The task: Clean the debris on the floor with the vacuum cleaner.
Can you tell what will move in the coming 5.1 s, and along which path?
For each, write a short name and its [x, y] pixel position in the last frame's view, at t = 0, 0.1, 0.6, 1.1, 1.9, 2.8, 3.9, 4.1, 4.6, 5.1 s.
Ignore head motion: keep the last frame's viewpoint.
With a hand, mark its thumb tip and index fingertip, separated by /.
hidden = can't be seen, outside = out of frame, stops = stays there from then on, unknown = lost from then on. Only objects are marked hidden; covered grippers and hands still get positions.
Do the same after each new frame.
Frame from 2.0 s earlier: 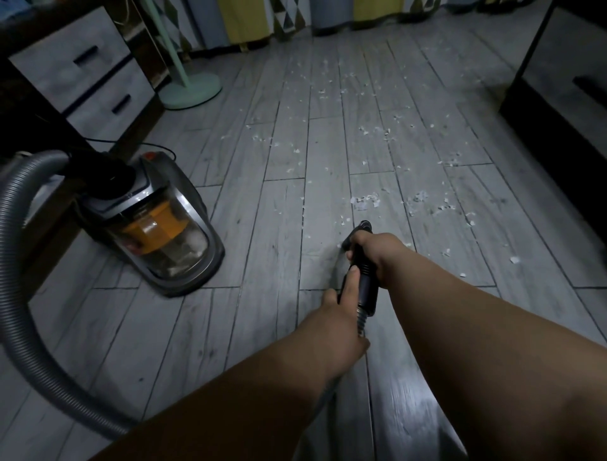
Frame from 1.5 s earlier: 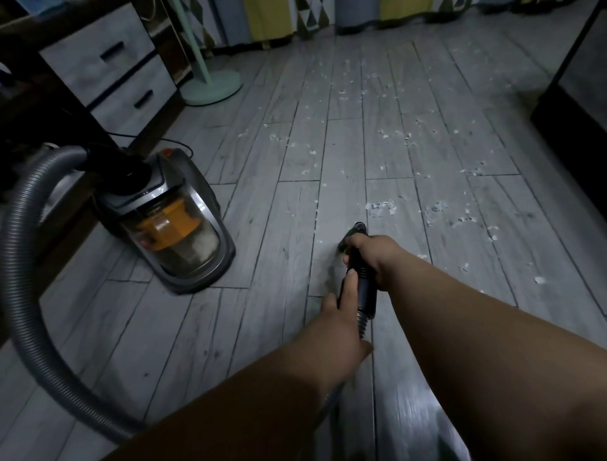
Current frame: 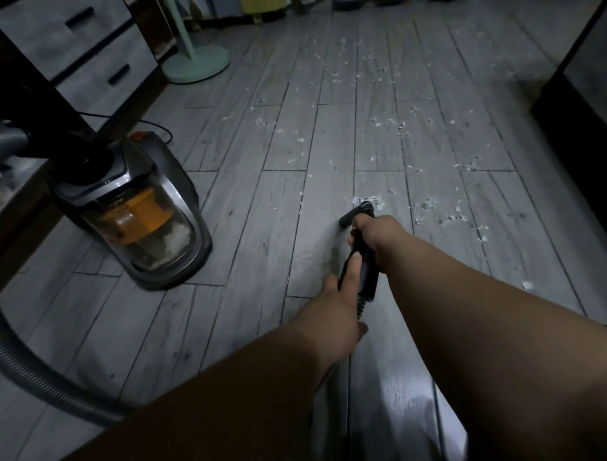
black vacuum nozzle handle with ribbed hose: [364, 257] [365, 253] [377, 266] [361, 340] [276, 429] [263, 375] [278, 271] [284, 275] [282, 254] [289, 213]
left hand: [370, 319]/[360, 248] [371, 315]/[362, 243] [381, 332]/[374, 258] [355, 435]/[352, 341] outside/[254, 446] outside/[247, 384] [285, 304]/[269, 268] [294, 311]/[286, 287] [281, 270]/[283, 257] [288, 226]/[292, 225]
right hand: [355, 223]/[352, 229] [356, 220]/[353, 225] [367, 231]/[364, 238] [351, 288]/[352, 294] [278, 364]/[276, 369] [252, 347]/[277, 316] [267, 246]/[280, 237] [273, 256]/[288, 242] [273, 239]/[285, 225] [280, 201]/[290, 191]

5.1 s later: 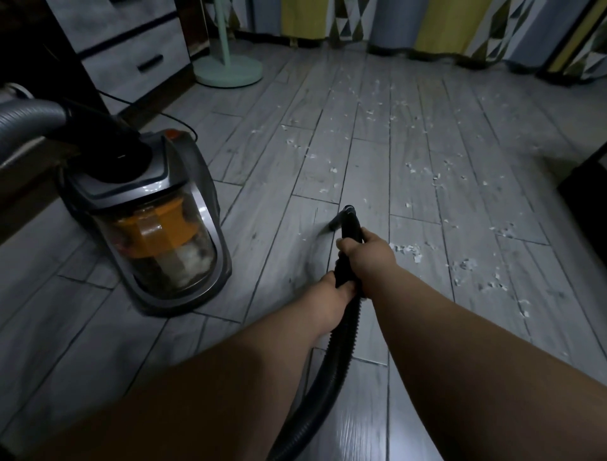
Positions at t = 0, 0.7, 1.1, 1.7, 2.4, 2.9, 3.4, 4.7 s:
black vacuum nozzle handle with ribbed hose: [348, 259] [337, 291] [365, 329] [430, 426] outside outside outside outside
left hand: [354, 278]/[350, 274] [347, 320]/[339, 308] [374, 366]/[369, 354] outside/[425, 449] outside outside outside outside
right hand: [338, 243]/[345, 231] [326, 275]/[343, 254] [352, 309]/[361, 291] [421, 400]/[428, 369] [502, 455]/[507, 426] outside/[530, 449] outside [540, 442]/[540, 413]

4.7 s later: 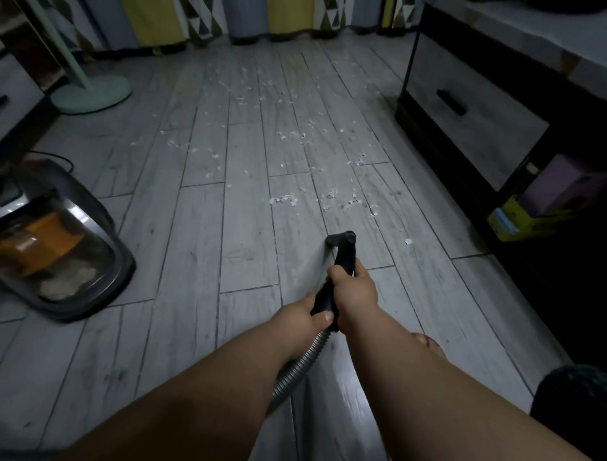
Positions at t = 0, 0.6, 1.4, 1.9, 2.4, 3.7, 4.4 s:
black vacuum nozzle handle with ribbed hose: [335, 283] [312, 247] [327, 227] [354, 230] [374, 227] [424, 244] [445, 277]
left hand: [330, 311]/[325, 290] [312, 270]/[309, 263] [327, 242]/[324, 235] [354, 245]/[347, 232] [374, 242]/[368, 231] [422, 258]/[412, 246] [443, 296]/[432, 277]
right hand: [331, 271]/[335, 257] [306, 234]/[313, 227] [317, 214]/[321, 225] [346, 219]/[347, 227] [366, 214]/[365, 223] [416, 228]/[416, 238] [435, 257]/[433, 266]

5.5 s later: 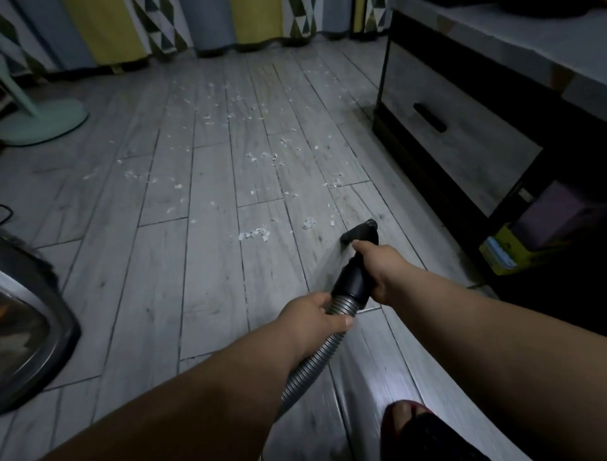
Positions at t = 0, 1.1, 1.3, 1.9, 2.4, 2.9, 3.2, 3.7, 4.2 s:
black vacuum nozzle handle with ribbed hose: [359, 267] [337, 225] [336, 230] [306, 244] [284, 244] [260, 250] [249, 256] [278, 258] [317, 251]
left hand: [352, 321]/[340, 299] [334, 257]/[329, 235] [335, 264]/[330, 242] [306, 279]/[300, 260] [288, 277]/[282, 260] [265, 285]/[261, 269] [254, 290]/[250, 273] [282, 296]/[278, 278] [319, 289]/[314, 270]
right hand: [351, 244]/[350, 253] [331, 205]/[334, 207] [330, 211]/[333, 211] [296, 223]/[299, 225] [272, 224]/[276, 226] [247, 232]/[252, 232] [236, 237]/[240, 235] [264, 239]/[268, 239] [305, 231]/[307, 232]

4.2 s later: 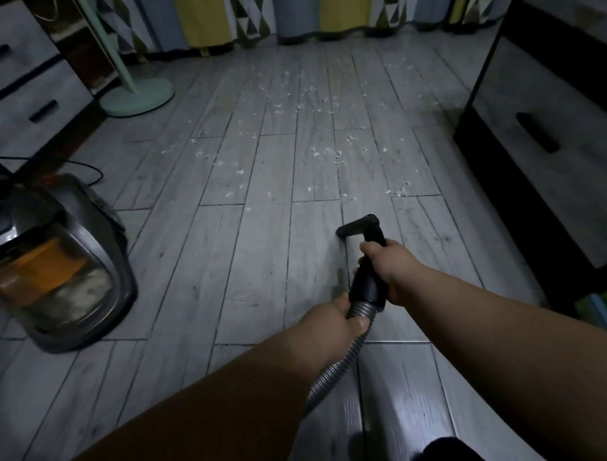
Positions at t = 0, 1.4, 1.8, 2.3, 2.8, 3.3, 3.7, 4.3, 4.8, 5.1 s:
black vacuum nozzle handle with ribbed hose: [371, 271] [341, 221] [293, 248] [207, 269] [120, 266] [141, 260] [170, 216] [225, 209] [221, 198] [217, 196]
left hand: [368, 316]/[364, 291] [342, 268]/[330, 230] [283, 304]/[280, 264] [171, 348]/[185, 296] [48, 375]/[85, 292] [70, 355]/[107, 288] [137, 273]/[150, 236] [222, 241]/[221, 231] [223, 224]/[220, 216] [219, 218]/[216, 212]
right hand: [361, 245]/[362, 245] [336, 199]/[340, 203] [282, 222]/[301, 232] [200, 237]/[228, 246] [121, 221]/[162, 236] [143, 222]/[175, 235] [167, 184]/[189, 201] [218, 192]/[233, 202] [213, 184]/[222, 189] [209, 182]/[219, 187]

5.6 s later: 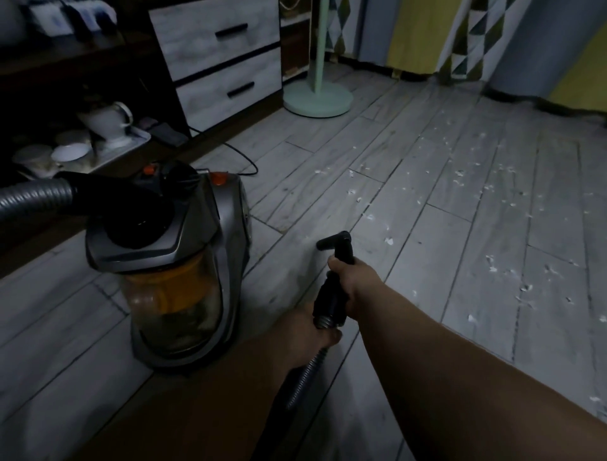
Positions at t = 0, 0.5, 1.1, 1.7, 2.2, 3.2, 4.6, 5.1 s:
black vacuum nozzle handle with ribbed hose: [335, 285] [330, 281] [411, 348] [493, 416] [490, 390] outside outside [344, 421]
left hand: [341, 329]/[336, 313] [334, 322]/[333, 305] [410, 416]/[403, 384] outside/[482, 450] outside/[482, 428] outside outside outside
right hand: [329, 258]/[333, 259] [325, 256]/[333, 253] [410, 317]/[412, 315] [497, 378]/[497, 374] [489, 356]/[489, 350] [457, 420]/[463, 424] outside [346, 371]/[362, 372]

